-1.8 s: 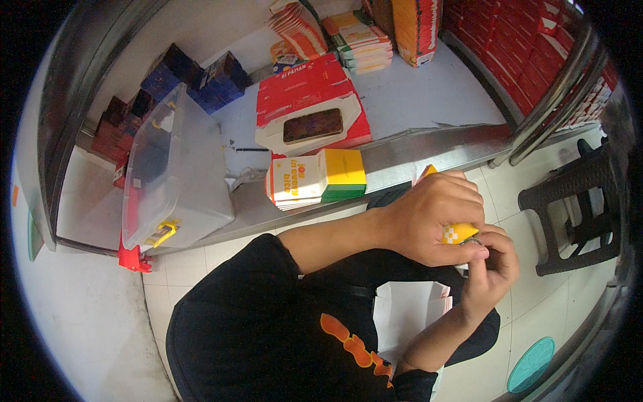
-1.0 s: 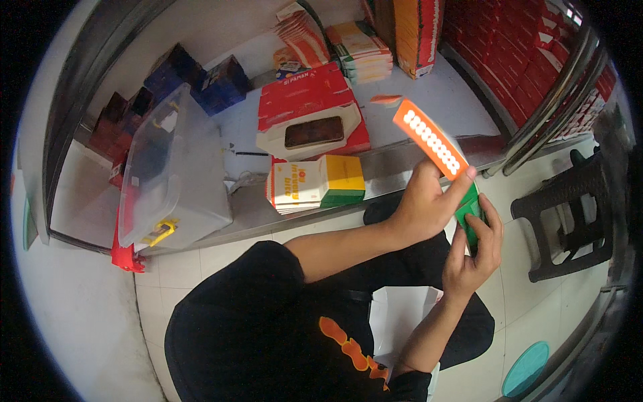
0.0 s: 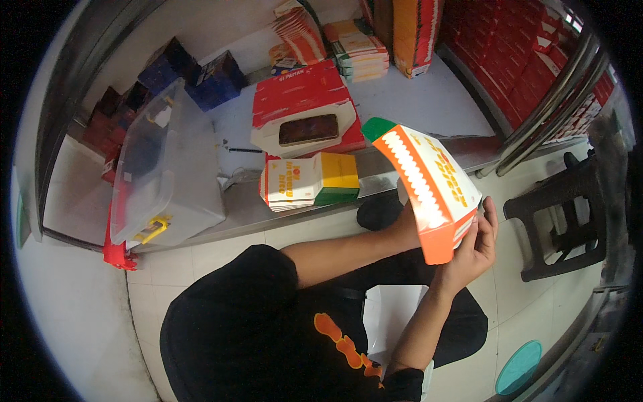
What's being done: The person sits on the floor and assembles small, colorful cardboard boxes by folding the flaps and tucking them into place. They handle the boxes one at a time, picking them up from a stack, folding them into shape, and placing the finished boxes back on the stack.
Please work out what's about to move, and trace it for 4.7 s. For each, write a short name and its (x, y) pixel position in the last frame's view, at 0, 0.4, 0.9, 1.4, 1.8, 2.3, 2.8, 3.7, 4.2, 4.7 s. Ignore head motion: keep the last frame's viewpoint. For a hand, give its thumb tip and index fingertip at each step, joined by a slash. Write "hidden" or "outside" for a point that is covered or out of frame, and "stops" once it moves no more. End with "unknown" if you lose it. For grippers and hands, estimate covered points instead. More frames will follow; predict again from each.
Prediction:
colorful cardboard food box: (434, 191) (457, 171) (446, 195) (424, 236) (419, 266) (415, 267) (425, 230) (419, 224) (420, 224) (432, 197)
left hand: (459, 225)/(463, 205) (477, 222)/(482, 195) (458, 202)/(463, 185) (444, 237)/(445, 235) (438, 206)/(458, 196) (448, 217)/(431, 206) (450, 201)/(442, 183) (449, 210)/(451, 202) (450, 210)/(450, 205) (454, 218)/(459, 202)
right hand: (476, 217)/(470, 213) (457, 210)/(481, 190) (461, 212)/(495, 189) (460, 216)/(452, 224) (462, 225)/(467, 225) (474, 231)/(467, 231) (475, 227)/(469, 220) (458, 220)/(460, 211) (464, 220)/(462, 214) (442, 217)/(469, 190)

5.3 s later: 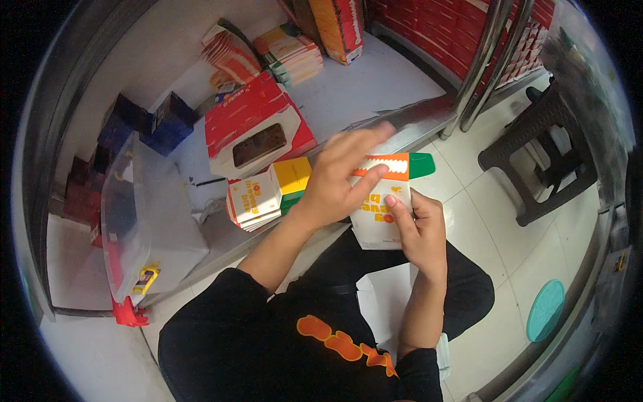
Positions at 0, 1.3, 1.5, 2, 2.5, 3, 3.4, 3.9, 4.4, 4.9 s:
colorful cardboard food box: (384, 196) (418, 179) (412, 166) (388, 146) (386, 163) (407, 155) (426, 164) (412, 165) (412, 184) (404, 176)
left hand: (379, 160)/(386, 131) (409, 237)/(386, 137) (408, 218)/(383, 134) (397, 178)/(358, 119) (399, 189)/(365, 134) (400, 171)/(385, 135) (417, 179)/(406, 151) (422, 201)/(392, 156) (422, 216)/(399, 167) (414, 212)/(388, 158)
right hand: (392, 200)/(387, 192) (457, 181)/(456, 152) (450, 184)/(452, 153) (400, 187)/(400, 180) (401, 191)/(402, 188) (430, 194)/(430, 190) (462, 181)/(463, 175) (429, 190)/(434, 186) (419, 199)/(422, 201) (416, 196)/(420, 197)

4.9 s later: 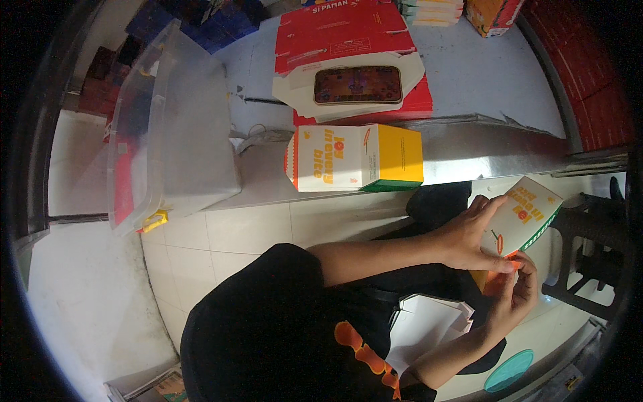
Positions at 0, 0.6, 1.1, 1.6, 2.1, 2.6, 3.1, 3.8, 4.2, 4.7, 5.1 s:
colorful cardboard food box: (512, 231) (522, 214) (525, 210) (532, 217) (529, 217) (522, 195) (516, 216) (520, 226) (520, 229) (519, 231) (522, 220)
left hand: (501, 275)/(503, 194) (497, 268)/(502, 176) (493, 272)/(501, 179) (503, 270)/(503, 178) (503, 265)/(504, 180) (512, 235)/(509, 161) (503, 245)/(509, 191) (502, 252)/(509, 199) (502, 259)/(512, 200) (503, 264)/(509, 195) (516, 218)/(514, 183)
right hand: (514, 265)/(513, 262) (518, 263)/(530, 250) (520, 259)/(519, 250) (512, 266)/(511, 257) (513, 260)/(510, 251) (512, 256)/(514, 247) (509, 253)/(509, 248) (513, 255)/(512, 255) (510, 258)/(511, 265) (515, 256)/(536, 239) (537, 267)/(531, 261)

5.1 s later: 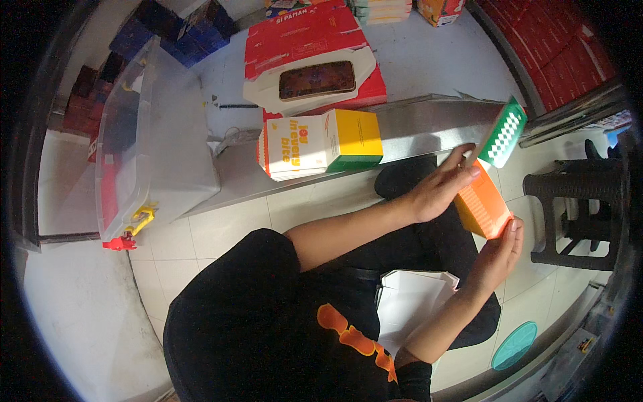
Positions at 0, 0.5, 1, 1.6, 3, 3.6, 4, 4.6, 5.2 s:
colorful cardboard food box: (486, 176) (462, 198) (450, 215) (455, 203) (447, 204) (509, 210) (507, 203) (469, 194) (362, 150)
left hand: (476, 170)/(473, 145) (494, 196)/(490, 199) (491, 203)/(495, 196) (491, 209)/(497, 202) (493, 216)/(492, 214) (464, 149)/(482, 151) (482, 215)/(491, 159) (458, 167)/(454, 163) (356, 160)/(357, 146)
right hand: (513, 220)/(506, 215) (523, 231)/(532, 232) (497, 215)/(501, 204) (502, 218)/(503, 206) (496, 216)/(498, 208) (529, 254)/(524, 219) (506, 218)/(516, 210) (466, 186)/(512, 188) (382, 172)/(428, 122)

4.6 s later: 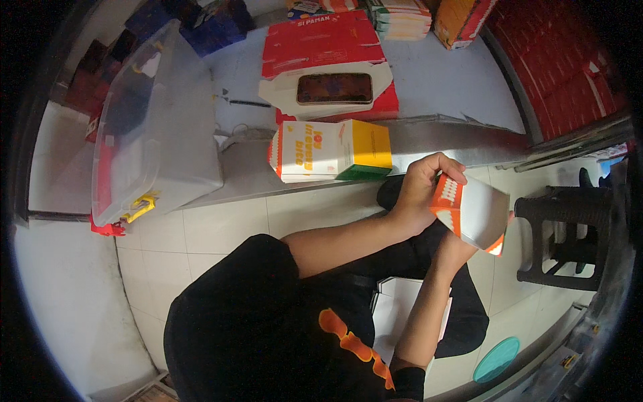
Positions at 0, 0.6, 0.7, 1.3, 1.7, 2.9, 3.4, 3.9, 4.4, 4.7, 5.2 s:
colorful cardboard food box: (470, 211) (379, 162) (356, 148) (326, 156) (328, 157) (329, 150) stops
colorful cardboard food box: (402, 314) (402, 314) (402, 314) (402, 314) (402, 314) (503, 360) (515, 234) (485, 250) (555, 216) (511, 181) (477, 209)
left hand: (463, 186)/(459, 182) (369, 171)/(370, 157) (341, 163)/(336, 151) (287, 150)/(272, 136) (293, 157)/(289, 135) (537, 369)/(552, 350) (551, 250)/(536, 241) (516, 278)/(506, 269) (503, 294)/(525, 257) (527, 222)/(526, 214) (505, 256)/(505, 242)
right hand: (466, 204)/(507, 209) (391, 185)/(439, 142) (383, 172)/(417, 125) (324, 172)/(342, 128) (341, 199)/(360, 163) (510, 395)/(538, 378) (538, 265)/(547, 259) (507, 267)/(528, 246) (541, 270)/(551, 264) (521, 253)/(528, 245) (525, 248)/(522, 237)

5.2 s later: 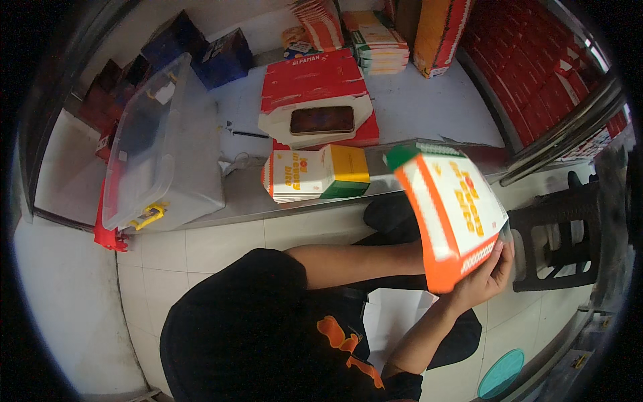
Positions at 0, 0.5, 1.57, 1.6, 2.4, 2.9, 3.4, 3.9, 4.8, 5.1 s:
colorful cardboard food box: (454, 216) (452, 206) (441, 256) (442, 257) (440, 262) (440, 218) (436, 223) (459, 249) (449, 247) (449, 242)
left hand: (482, 253)/(481, 241) (479, 245)/(478, 230) (462, 271)/(463, 262) (466, 267)/(467, 257) (473, 219)/(480, 198) (480, 238)/(486, 233) (484, 246)/(490, 235) (473, 211)/(483, 188) (462, 236)/(451, 232) (466, 246)/(452, 237)
right hand: (502, 243)/(498, 235) (494, 245)/(494, 238) (477, 247)/(469, 257) (480, 246)/(471, 260) (500, 261)/(497, 251) (488, 248)/(489, 240) (482, 242)/(490, 229) (470, 254)/(466, 247) (468, 243)/(469, 244) (459, 244)/(462, 245)

